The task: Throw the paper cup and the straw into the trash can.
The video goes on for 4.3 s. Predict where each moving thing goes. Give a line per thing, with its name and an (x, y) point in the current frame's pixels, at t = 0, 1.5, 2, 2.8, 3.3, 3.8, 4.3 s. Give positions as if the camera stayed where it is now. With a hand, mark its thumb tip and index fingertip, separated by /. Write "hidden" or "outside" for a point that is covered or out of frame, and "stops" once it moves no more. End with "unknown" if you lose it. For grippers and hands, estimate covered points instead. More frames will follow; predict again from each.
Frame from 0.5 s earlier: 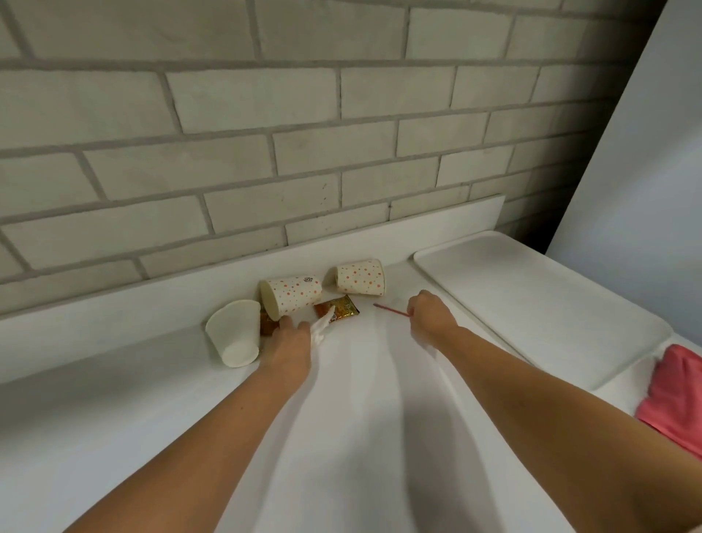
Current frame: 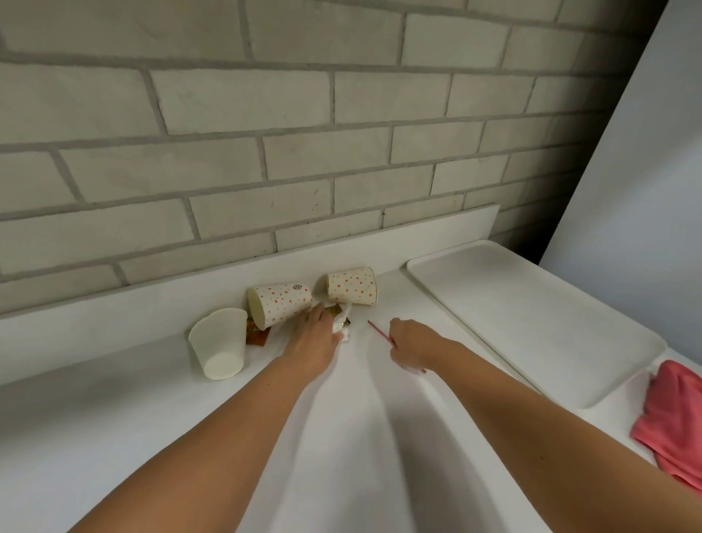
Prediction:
pink straw: (385, 335) (465, 297) outside outside hidden hidden hidden
polka-dot paper cup: (352, 286) (439, 350) outside outside outside outside outside
gold seasoning packet: (339, 316) (363, 380) (544, 521) outside outside stops
crumpled white tissue: (341, 320) (377, 366) outside outside outside outside outside
left hand: (340, 326)/(330, 311) (346, 368)/(348, 351) (535, 487)/(495, 473) outside outside outside outside
right hand: (401, 345)/(394, 342) (466, 328)/(461, 333) outside outside outside outside outside

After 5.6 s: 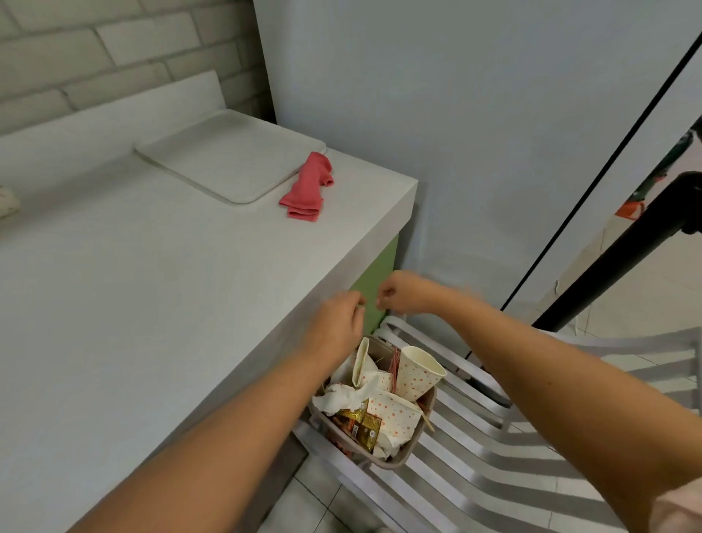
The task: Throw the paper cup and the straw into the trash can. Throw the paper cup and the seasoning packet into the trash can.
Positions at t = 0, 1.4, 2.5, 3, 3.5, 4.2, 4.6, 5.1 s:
polka-dot paper cup: (7, 201) (7, 201) (6, 225) outside (5, 203) (62, 202) (135, 200) (266, 202)
plain white paper cup: hidden outside outside outside outside outside (38, 160) (221, 157)
red-orange seasoning packet: outside outside outside outside outside outside (27, 226) (182, 211)
left hand: (361, 300)/(364, 297) outside outside outside outside outside (45, 221)/(42, 224) (188, 176)/(199, 195)
right hand: (378, 302)/(385, 311) (14, 272)/(17, 258) outside outside outside outside (54, 196)/(58, 146) (228, 186)/(246, 166)

